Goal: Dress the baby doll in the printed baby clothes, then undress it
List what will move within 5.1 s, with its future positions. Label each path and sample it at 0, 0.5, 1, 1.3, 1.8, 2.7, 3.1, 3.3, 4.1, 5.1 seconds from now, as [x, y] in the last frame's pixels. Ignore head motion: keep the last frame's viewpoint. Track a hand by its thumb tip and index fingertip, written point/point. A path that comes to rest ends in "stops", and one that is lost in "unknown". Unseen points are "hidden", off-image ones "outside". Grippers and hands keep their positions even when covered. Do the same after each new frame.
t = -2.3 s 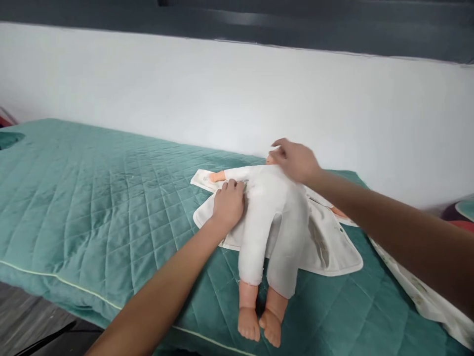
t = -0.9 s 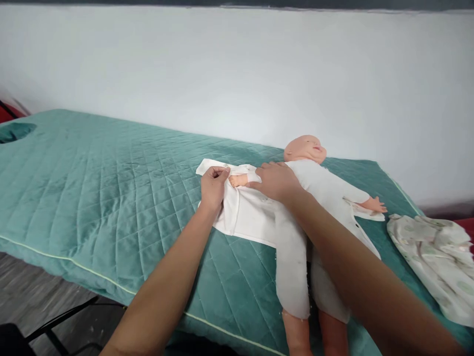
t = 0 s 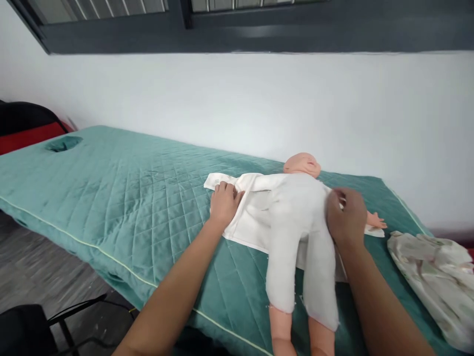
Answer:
baby doll with white cloth body: [300, 218] [300, 215] [288, 214] [286, 214] [286, 217] [286, 217] [286, 217] [279, 214] [275, 213] [270, 213]
printed baby shirt: [278, 213] [292, 211] [296, 209] [288, 205] [287, 203] [285, 206] [287, 202] [287, 202] [285, 215] [299, 213]
left hand: [240, 191]/[235, 193] [259, 179]/[259, 183] [286, 173]/[287, 174] [295, 188]/[292, 190] [274, 220]/[274, 218] [298, 178]/[294, 175] [339, 204]/[343, 203] [331, 203]/[335, 202] [324, 193]/[332, 192] [322, 207]/[322, 209]
right hand: [328, 190]/[325, 186] [331, 200]/[325, 195] [310, 207]/[305, 188] [306, 206]/[303, 189] [308, 207]/[306, 189] [306, 206]/[303, 190] [304, 210]/[297, 191] [306, 211]/[298, 192] [330, 212]/[341, 219] unknown

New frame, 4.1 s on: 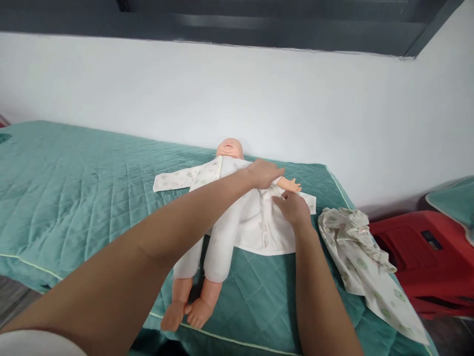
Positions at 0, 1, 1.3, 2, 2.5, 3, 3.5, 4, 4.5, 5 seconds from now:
printed baby shirt: [237, 203] [240, 198] [241, 196] [226, 193] [222, 194] [222, 194] [213, 190] [217, 192] stops
left hand: [268, 179]/[276, 178] [267, 192]/[270, 194] [269, 192]/[268, 193] [254, 162]/[248, 166] [242, 172]/[255, 161] [222, 157]/[223, 153] [186, 194]/[190, 191] [184, 222]/[190, 208] [189, 224]/[192, 219] [178, 221]/[179, 224]

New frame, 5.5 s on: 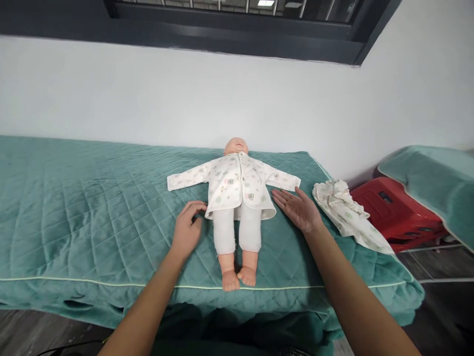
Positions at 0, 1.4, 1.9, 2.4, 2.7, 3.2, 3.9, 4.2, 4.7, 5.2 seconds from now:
baby doll with white cloth body: [237, 194] [237, 194] [240, 193] [241, 182] stops
printed baby shirt: [238, 184] [238, 184] [239, 183] [242, 173] stops
left hand: [200, 217]/[208, 211] [204, 198]/[205, 195] [218, 171]/[229, 176] [225, 162]/[233, 164] [222, 163]/[232, 166] [183, 163]/[191, 159] [178, 163]/[183, 166] [176, 170]/[177, 165] [190, 177]/[192, 168] [233, 201]/[233, 181]
right hand: [292, 187]/[282, 186] [271, 183]/[271, 184] [262, 178]/[256, 176] unknown

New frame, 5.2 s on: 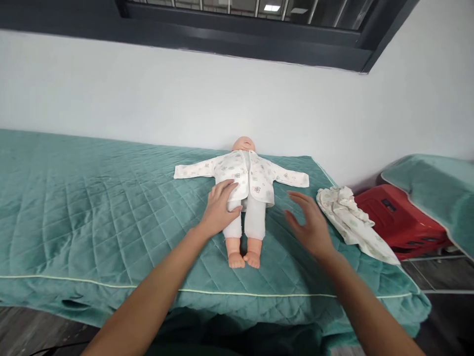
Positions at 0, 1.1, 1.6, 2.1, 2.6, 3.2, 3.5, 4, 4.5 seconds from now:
printed baby pants: [350, 219] hidden hidden [346, 215] [350, 217] [170, 330] [246, 261] [232, 230] [237, 229]
left hand: [237, 204]/[237, 184] [218, 194]/[207, 183] [214, 196]/[210, 188] unknown
right hand: [286, 210]/[287, 194] [278, 194]/[290, 189] [283, 209]/[287, 200] [332, 211]/[343, 200] [365, 182]/[368, 193] unknown

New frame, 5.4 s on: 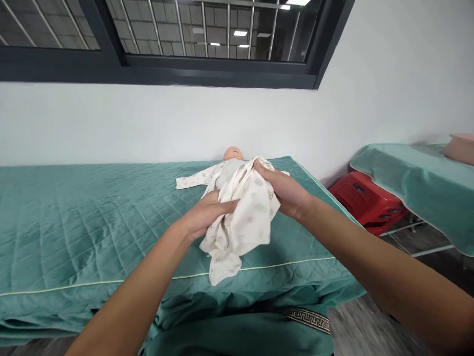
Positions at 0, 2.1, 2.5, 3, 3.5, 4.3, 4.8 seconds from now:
printed baby pants: [241, 213] [235, 224] [228, 220] [230, 215] [232, 216] [233, 216] [236, 211]
left hand: [244, 197]/[244, 194] [240, 192]/[239, 190] [229, 194]/[228, 191] [229, 195]/[231, 188] [230, 196]/[227, 193] [226, 191]/[223, 192] [235, 200]/[232, 189]
right hand: [250, 162]/[241, 170] [257, 200]/[255, 195] [244, 198]/[242, 191] [228, 189]/[231, 195] [235, 183]/[236, 186] [233, 198]/[229, 194] [233, 182]/[229, 184]

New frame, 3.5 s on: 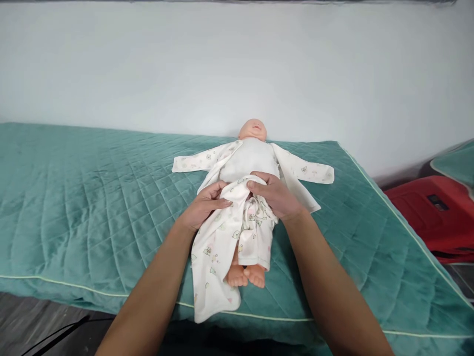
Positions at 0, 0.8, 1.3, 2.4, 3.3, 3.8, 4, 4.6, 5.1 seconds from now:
printed baby pants: [231, 237] [233, 237] [239, 227] [241, 231] [248, 258] [247, 267] [242, 265] [244, 263] [240, 266]
left hand: [233, 201]/[232, 193] [229, 192]/[227, 190] [239, 213]/[240, 187] [238, 215]/[240, 195] [238, 254]/[242, 253] [229, 294]/[229, 288] [222, 284]/[222, 281] [222, 262]/[223, 267] [224, 263]/[220, 250]
right hand: [243, 185]/[246, 187] [236, 212]/[233, 199] [241, 180]/[236, 180] [234, 203]/[228, 195] [246, 217]/[242, 218] [250, 225]/[243, 228] [246, 227]/[243, 229] [244, 228]/[245, 228] [241, 240]/[245, 228]

